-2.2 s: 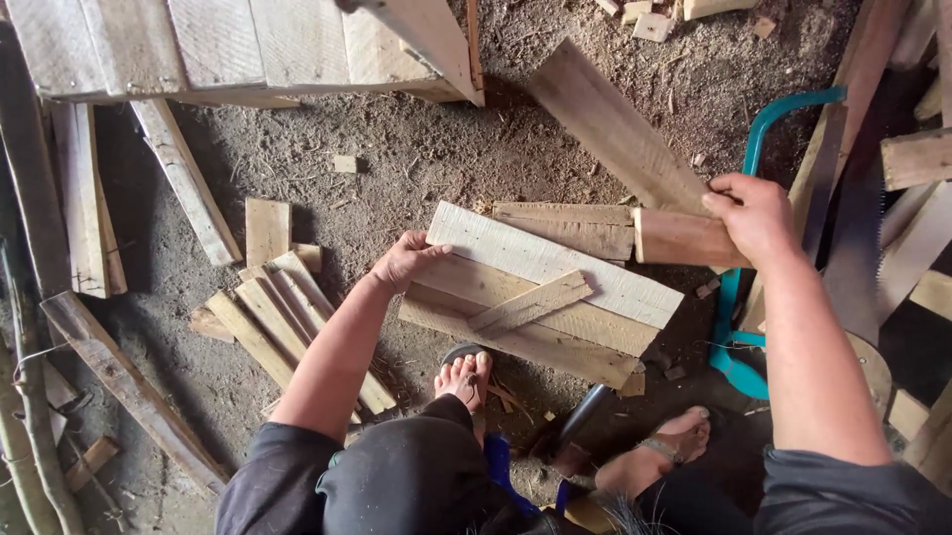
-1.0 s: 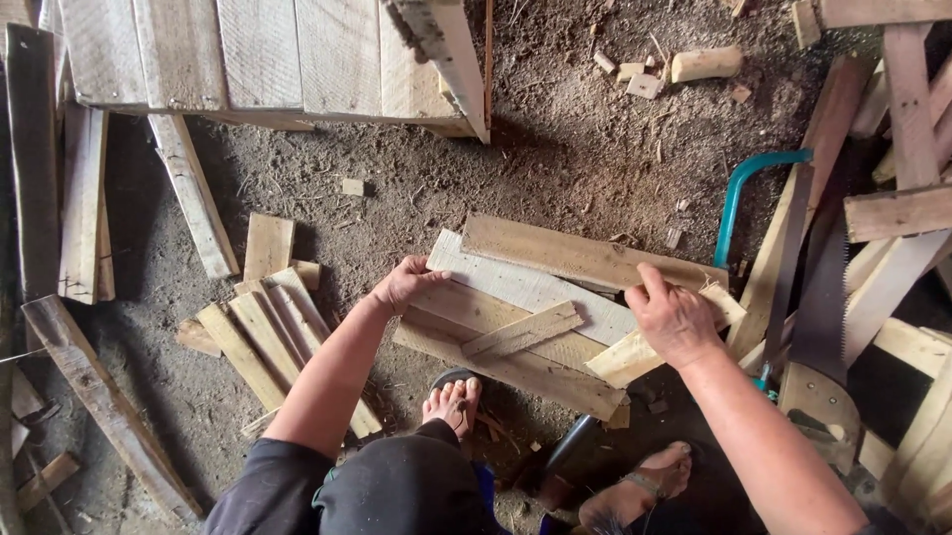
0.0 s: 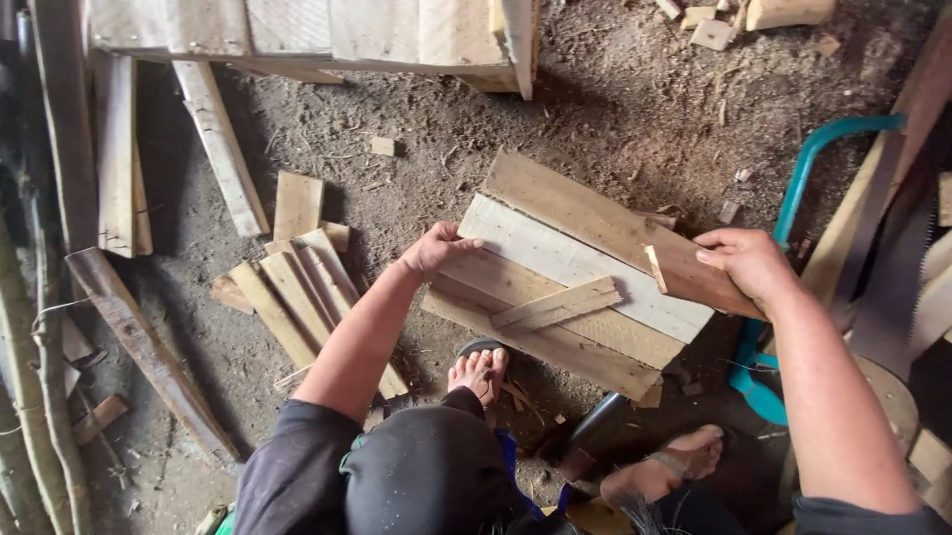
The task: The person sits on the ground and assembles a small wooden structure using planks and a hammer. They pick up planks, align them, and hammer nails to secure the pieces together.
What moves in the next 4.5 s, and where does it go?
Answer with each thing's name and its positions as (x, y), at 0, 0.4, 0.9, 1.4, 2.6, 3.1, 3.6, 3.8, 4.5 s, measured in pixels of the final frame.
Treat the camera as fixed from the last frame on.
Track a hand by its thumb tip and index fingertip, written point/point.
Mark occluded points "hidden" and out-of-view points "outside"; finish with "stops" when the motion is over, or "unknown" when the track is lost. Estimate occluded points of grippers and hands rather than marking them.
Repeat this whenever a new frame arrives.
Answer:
short reddish wooden plank: (710, 282) (696, 289) (700, 290) (693, 295) (606, 258) (602, 254) (584, 253) (586, 268) (589, 257)
left hand: (478, 246)/(481, 248) (475, 242)/(479, 244) (473, 235)/(471, 236) (509, 190)/(495, 198) (517, 204)/(500, 212) stops
right hand: (704, 258)/(698, 242) (693, 262)/(688, 244) (690, 265)/(688, 241) (689, 265)/(688, 241) (588, 235)/(619, 233) (603, 271)/(611, 230) (596, 277)/(596, 230) (615, 250)/(608, 239) (611, 274)/(611, 239)

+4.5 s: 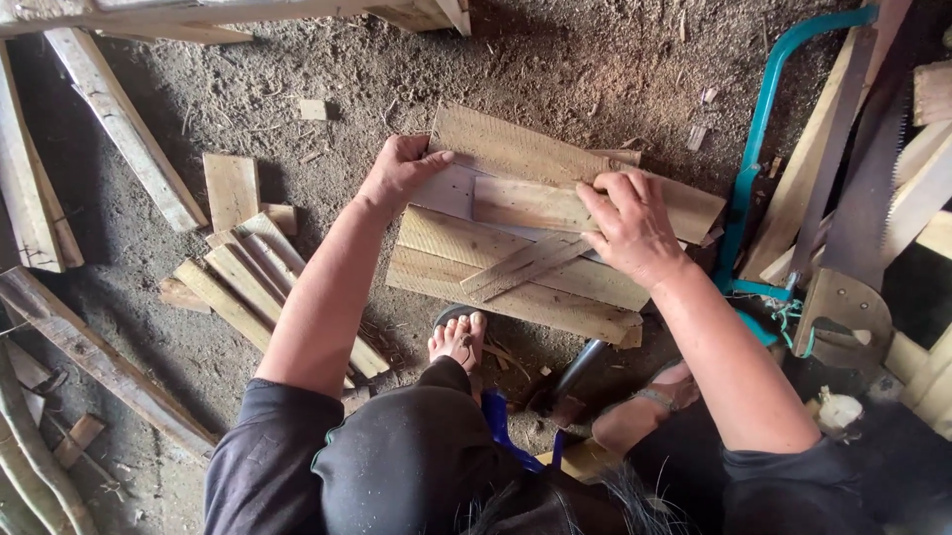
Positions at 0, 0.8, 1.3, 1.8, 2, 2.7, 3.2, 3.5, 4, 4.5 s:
right hand: (583, 221)/(577, 183) (579, 209)/(570, 185) (563, 215)/(550, 174) (555, 204)/(539, 175) (563, 197)/(547, 176) (565, 203)/(545, 182) (562, 199)/(545, 174) (569, 204)/(551, 168) (576, 201)/(557, 172) (667, 181)/(668, 167)

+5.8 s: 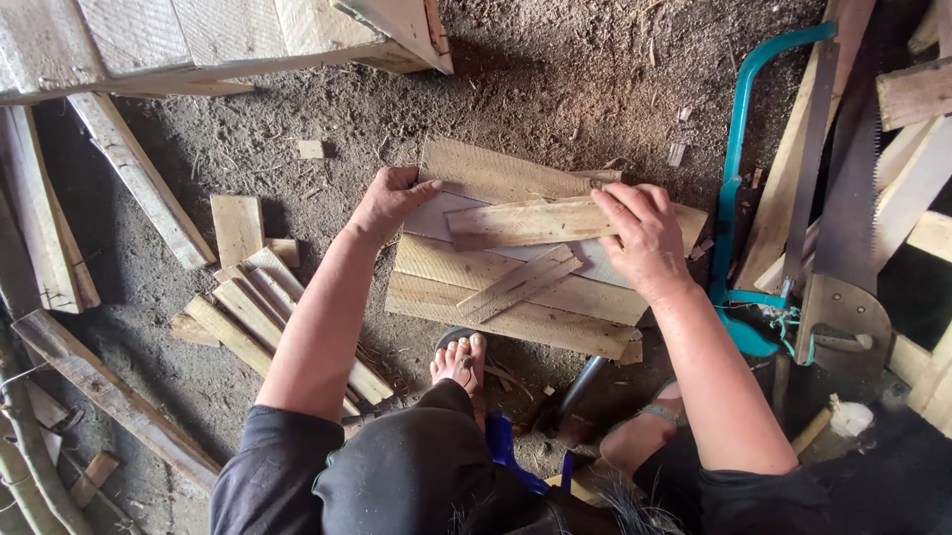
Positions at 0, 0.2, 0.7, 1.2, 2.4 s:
short reddish wooden plank: (535, 221) (535, 222) (578, 194) (615, 198) outside
left hand: (447, 185)/(434, 196) (447, 186)/(434, 197) (447, 178)/(435, 190) (420, 153)/(421, 154) outside
right hand: (605, 230)/(594, 194) (603, 234)/(596, 194) (624, 252)/(649, 200) (655, 277)/(673, 235) (611, 394)/(619, 386)

